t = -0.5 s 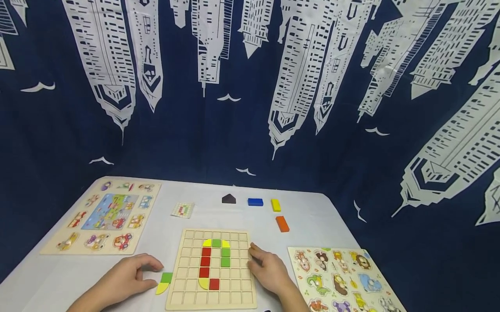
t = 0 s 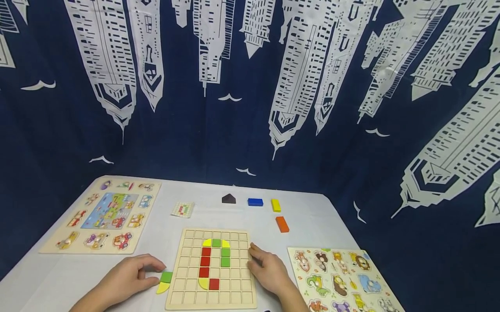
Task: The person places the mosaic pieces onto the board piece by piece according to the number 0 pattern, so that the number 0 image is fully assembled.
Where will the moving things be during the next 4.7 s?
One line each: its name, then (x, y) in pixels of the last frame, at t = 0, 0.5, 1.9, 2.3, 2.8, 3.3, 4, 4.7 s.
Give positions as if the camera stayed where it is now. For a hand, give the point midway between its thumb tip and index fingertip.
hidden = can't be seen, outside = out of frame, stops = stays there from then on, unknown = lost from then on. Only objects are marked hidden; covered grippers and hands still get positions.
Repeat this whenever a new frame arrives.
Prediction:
green square mosaic tile: (166, 276) (167, 275) (224, 276) stops
yellow quarter-circle mosaic tile: (163, 288) (163, 288) (163, 288) (163, 288) (163, 288) (163, 288) (161, 284) (214, 283)
left hand: (169, 276) (172, 276) (229, 277) (231, 276) (170, 263) (170, 289) (170, 285) (219, 287)

